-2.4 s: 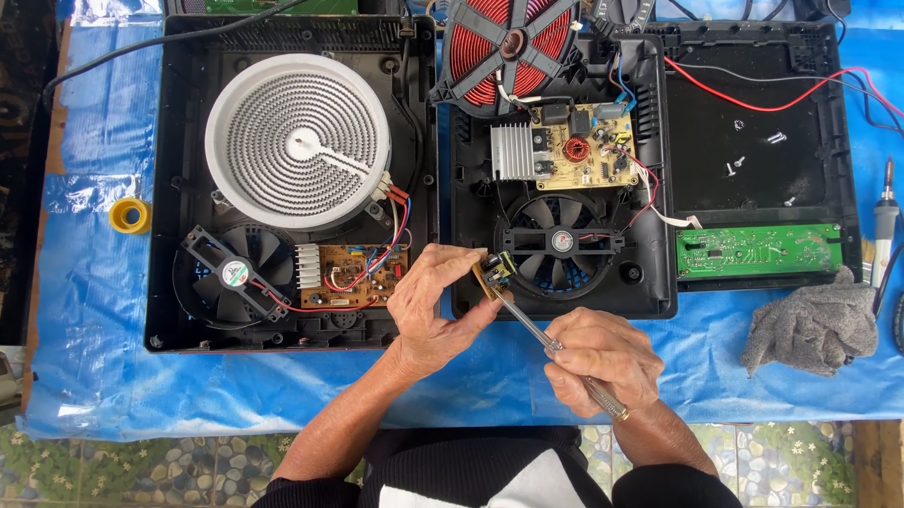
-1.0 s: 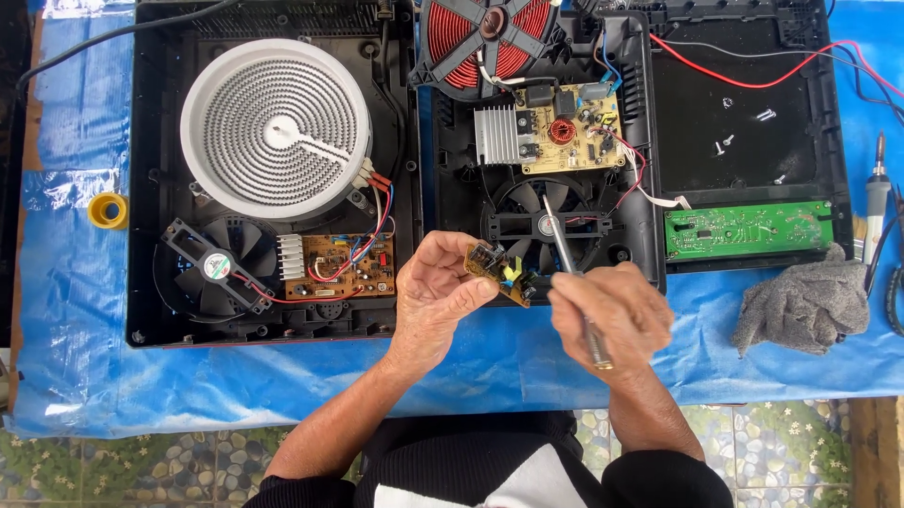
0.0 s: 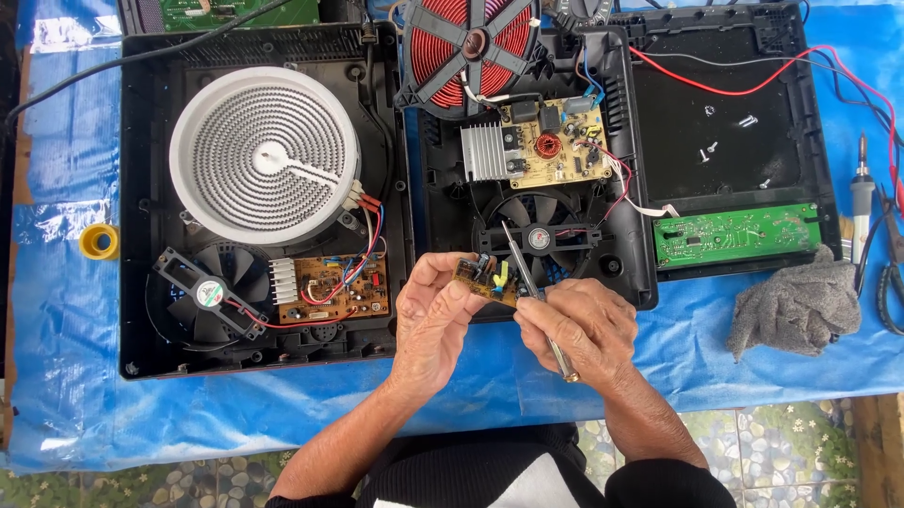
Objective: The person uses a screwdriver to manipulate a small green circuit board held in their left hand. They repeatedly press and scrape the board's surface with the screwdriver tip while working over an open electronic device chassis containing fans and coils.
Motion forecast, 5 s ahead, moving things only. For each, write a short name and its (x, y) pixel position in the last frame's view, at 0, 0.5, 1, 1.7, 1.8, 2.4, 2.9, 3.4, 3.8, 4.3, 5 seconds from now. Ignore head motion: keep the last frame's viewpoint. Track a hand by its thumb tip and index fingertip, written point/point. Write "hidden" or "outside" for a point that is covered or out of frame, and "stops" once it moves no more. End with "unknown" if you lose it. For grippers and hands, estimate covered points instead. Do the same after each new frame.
small green circuit board: (490, 281) (495, 287) (496, 294) (498, 288) (498, 289) (498, 292) (492, 293) (452, 239) (460, 244) stops
clear-handled screwdriver: (538, 301) (547, 301) (549, 303) (549, 300) (550, 300) (551, 304) (545, 303) (557, 316) (538, 309) stops
left hand: (461, 280)/(466, 259) (454, 298)/(464, 271) (460, 308)/(469, 278) (459, 296)/(466, 279) (460, 296)/(467, 281) (480, 307)/(477, 281) (482, 311)/(478, 282) (422, 257)/(462, 257) (424, 260)/(470, 265) stops
right hand: (522, 317)/(521, 297) (529, 315)/(529, 304) (531, 319)/(530, 307) (531, 308)/(534, 303) (532, 306)/(534, 303) (534, 315)/(531, 309) (529, 311)/(528, 311) (551, 343)/(558, 325) (529, 327)/(536, 315) stops

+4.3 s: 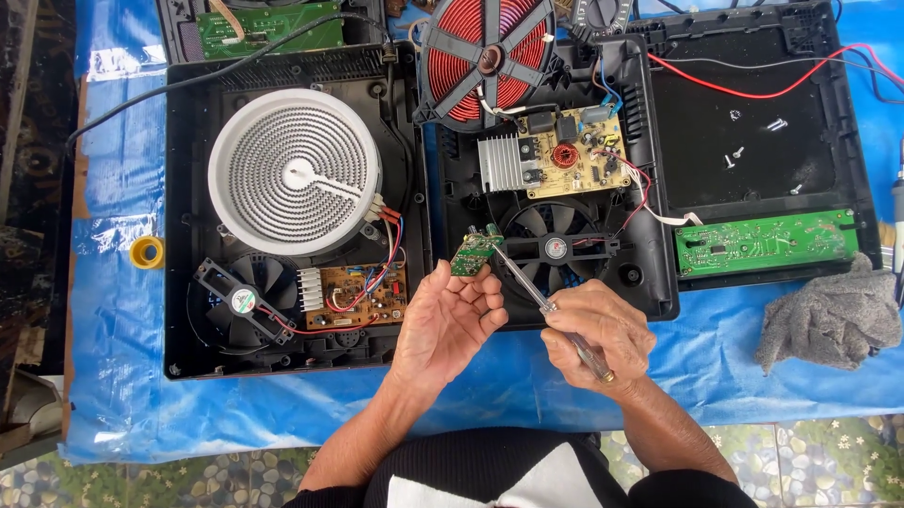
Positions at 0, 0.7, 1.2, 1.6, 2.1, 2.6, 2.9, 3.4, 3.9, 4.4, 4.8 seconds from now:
left hand: (440, 266)/(486, 272) (443, 265)/(486, 270) (453, 268)/(493, 269) (451, 267)/(494, 271) (455, 271)/(498, 275) (453, 271)/(495, 275) (456, 272)/(499, 272) (456, 271)/(500, 272) (462, 275)/(499, 269) stops
right hand: (542, 326)/(550, 318) (541, 330)/(547, 320) (540, 328)/(547, 321) (544, 327)/(549, 320) (547, 329)/(550, 320) (545, 341)/(548, 334) (544, 343)/(545, 332) (545, 340)/(548, 333) (544, 340)/(548, 333) (545, 344)/(548, 334) (549, 347)/(550, 333)

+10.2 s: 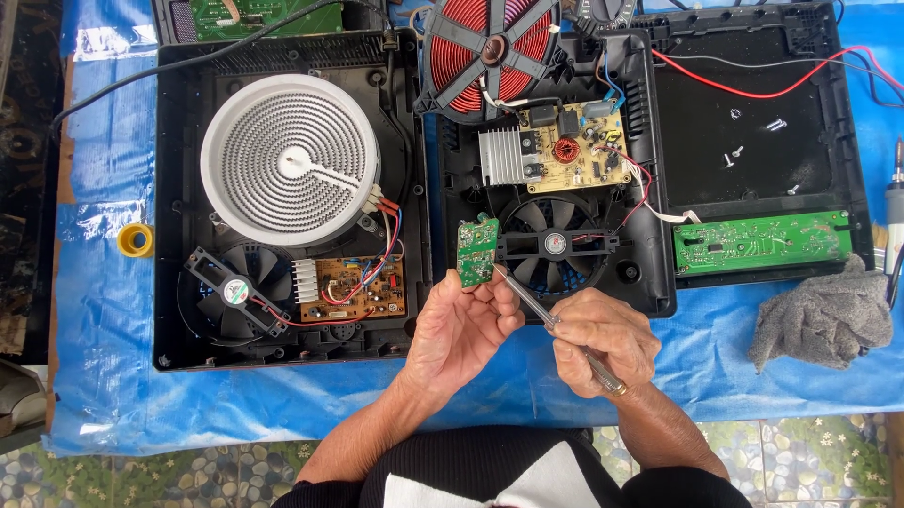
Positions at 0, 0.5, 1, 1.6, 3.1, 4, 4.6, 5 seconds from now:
small green circuit board: (477, 253) (480, 256) (486, 254) (485, 254) (482, 253) (465, 255) (444, 248) (445, 244)
clear-handled screwdriver: (559, 329) (561, 336) (553, 336) (554, 334) (557, 329) (555, 327) (532, 324) (531, 323)
left hand: (452, 273)/(501, 271) (452, 275)/(502, 276) (458, 274)/(507, 273) (456, 275)/(505, 274) (457, 273)/(501, 270) (470, 290)/(487, 276) (434, 274)/(468, 262) (432, 270)/(469, 260)
right hand: (553, 341)/(553, 327) (559, 349)/(556, 336) (553, 351)/(550, 338) (555, 348)/(552, 338) (554, 341)/(554, 332) (554, 341)/(551, 330) (533, 329)/(537, 329) (526, 324)/(533, 322)

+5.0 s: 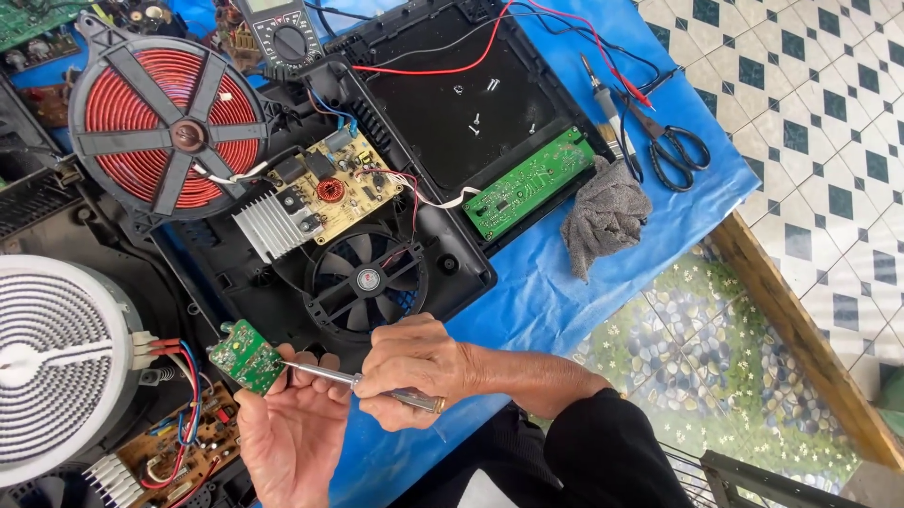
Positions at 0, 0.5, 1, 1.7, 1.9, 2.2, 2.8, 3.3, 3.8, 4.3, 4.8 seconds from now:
small green circuit board: (247, 356) (245, 355) (250, 356) (253, 353) (265, 350) (269, 346) (285, 344) (285, 347) (313, 349) (318, 346) (319, 345)
clear-handled screwdriver: (363, 384) (362, 379) (364, 383) (363, 386) (363, 388) (368, 385) (376, 378) (377, 377) (406, 351) stops
left hand: (243, 392)/(288, 351) (248, 389)/(288, 350) (248, 390)/(294, 343) (250, 390)/(297, 347) (258, 386)/(311, 341) (258, 385)/(314, 342) (270, 381)/(321, 342) (275, 383)/(322, 346) (294, 382)/(345, 351) (300, 377)/(351, 350) (301, 376)/(352, 350)
right hand: (361, 386)/(362, 383) (360, 385)/(361, 380) (364, 388)/(363, 385) (363, 396)/(363, 389) (367, 399)/(364, 387) (377, 398)/(373, 382) (375, 389)/(375, 383) (378, 386)/(376, 381) (434, 373)/(416, 349) (420, 364)/(410, 348) (421, 364)/(409, 350)

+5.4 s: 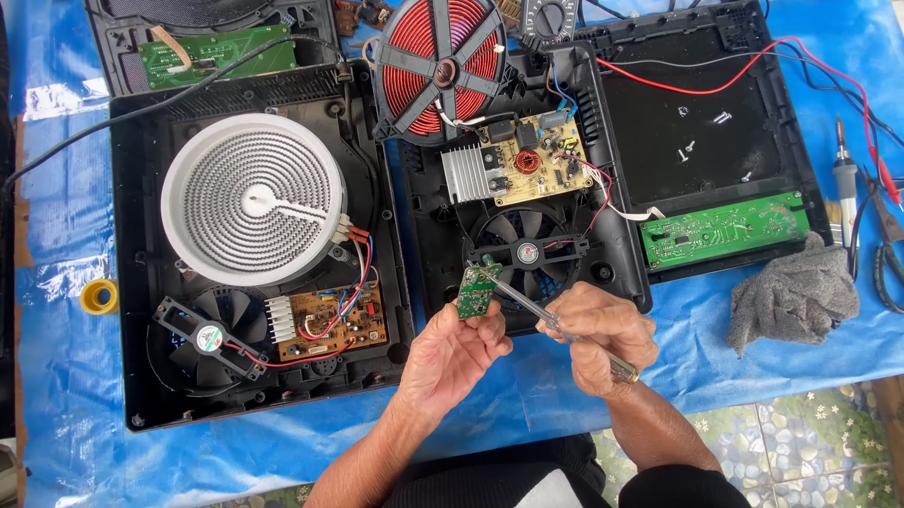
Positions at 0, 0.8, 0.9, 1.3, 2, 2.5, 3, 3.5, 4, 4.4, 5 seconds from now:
right hand: (579, 346)/(564, 327) (565, 343)/(556, 328) (561, 342)/(553, 327) (565, 343)/(556, 330) (575, 335)/(564, 327) (573, 330)/(563, 325) (570, 333)/(562, 326) (562, 336)/(554, 331) stops

